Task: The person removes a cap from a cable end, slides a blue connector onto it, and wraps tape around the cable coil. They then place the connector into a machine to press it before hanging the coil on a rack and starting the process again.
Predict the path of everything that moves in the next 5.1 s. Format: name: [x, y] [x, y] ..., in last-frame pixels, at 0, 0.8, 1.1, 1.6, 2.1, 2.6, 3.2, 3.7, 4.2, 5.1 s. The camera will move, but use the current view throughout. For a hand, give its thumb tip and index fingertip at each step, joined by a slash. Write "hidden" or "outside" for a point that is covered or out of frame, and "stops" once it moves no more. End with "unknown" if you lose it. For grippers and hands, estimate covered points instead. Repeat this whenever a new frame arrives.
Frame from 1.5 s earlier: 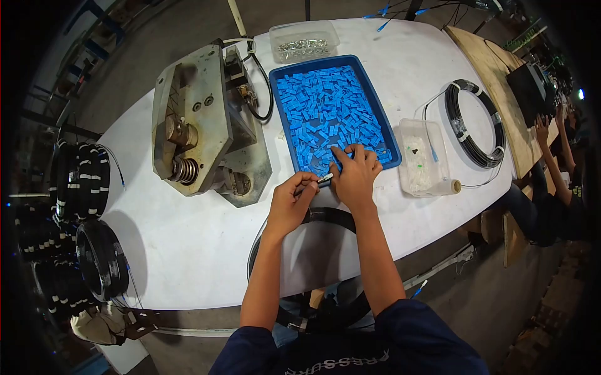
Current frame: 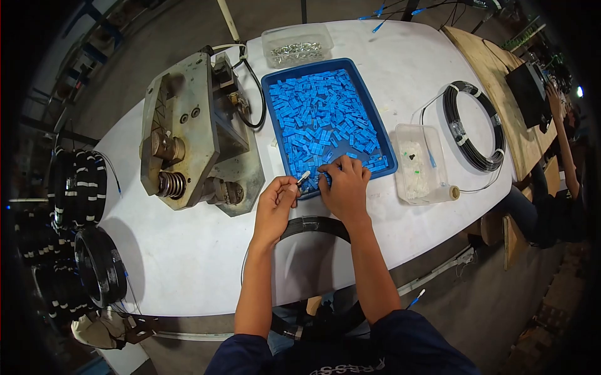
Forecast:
black cable coil: [315, 225] [310, 224] [309, 224] [307, 231] [280, 285] [272, 281] [275, 283] stops
blue connector housing: hidden hidden [320, 174] [317, 176] [271, 252] [260, 266] [275, 274] [269, 277] [290, 320] [293, 319]
left hand: [294, 186]/[299, 184] [294, 186]/[299, 185] [294, 186]/[299, 186] [281, 195]/[288, 198] [259, 274]/[262, 268] [249, 266]/[251, 260] [259, 273]/[261, 268] [262, 277]/[259, 271] [282, 316]/[281, 314] [285, 312]/[287, 309]
right hand: [323, 179]/[323, 170] [321, 178]/[325, 157] [322, 181]/[320, 169] [315, 183]/[315, 173] [271, 258]/[266, 245] [260, 270]/[256, 262] [265, 278]/[263, 271] [266, 281]/[262, 273] [289, 321]/[288, 317] [292, 319]/[298, 314]

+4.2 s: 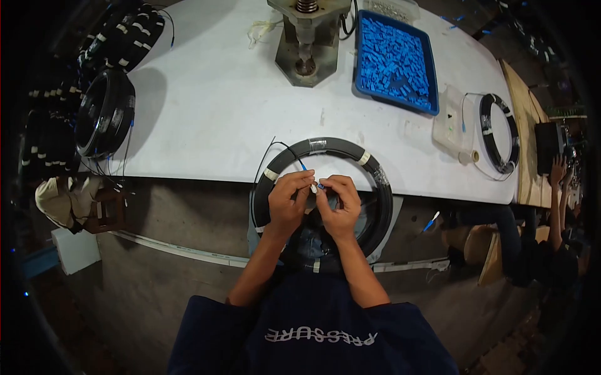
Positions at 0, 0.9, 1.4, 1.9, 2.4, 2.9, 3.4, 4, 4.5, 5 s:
right hand: [318, 190]/[322, 181] [318, 193]/[335, 179] [322, 190]/[339, 177] [320, 191]/[337, 179] [319, 192]/[339, 182] [318, 192]/[340, 182] [318, 192]/[337, 183] [318, 191]/[337, 182] [320, 191]/[339, 186] [319, 192]/[341, 186]

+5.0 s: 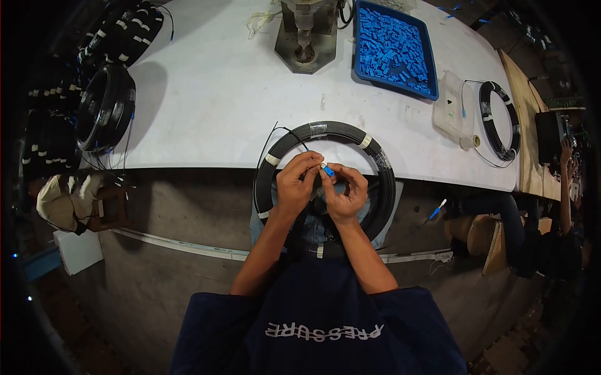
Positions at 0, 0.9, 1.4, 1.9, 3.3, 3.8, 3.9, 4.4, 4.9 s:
black cable coil: [319, 129] [320, 129] [320, 129] [321, 130] [348, 132] [352, 132] stops
blue connector housing: [329, 172] [326, 168] [323, 168] [322, 167] [364, 161] [364, 153] stops
left hand: [317, 165]/[320, 159] [313, 164]/[318, 156] [309, 164]/[315, 161] [310, 165]/[314, 162] [333, 164]/[333, 157] [342, 167]/[339, 163] [341, 167]/[339, 163] [340, 166]/[340, 159] [342, 170]/[341, 164]
right hand: [321, 174]/[344, 167] [322, 170]/[332, 163] [319, 171]/[331, 162] [318, 169]/[334, 158] [370, 165]/[367, 152] [371, 157]/[367, 142] stops

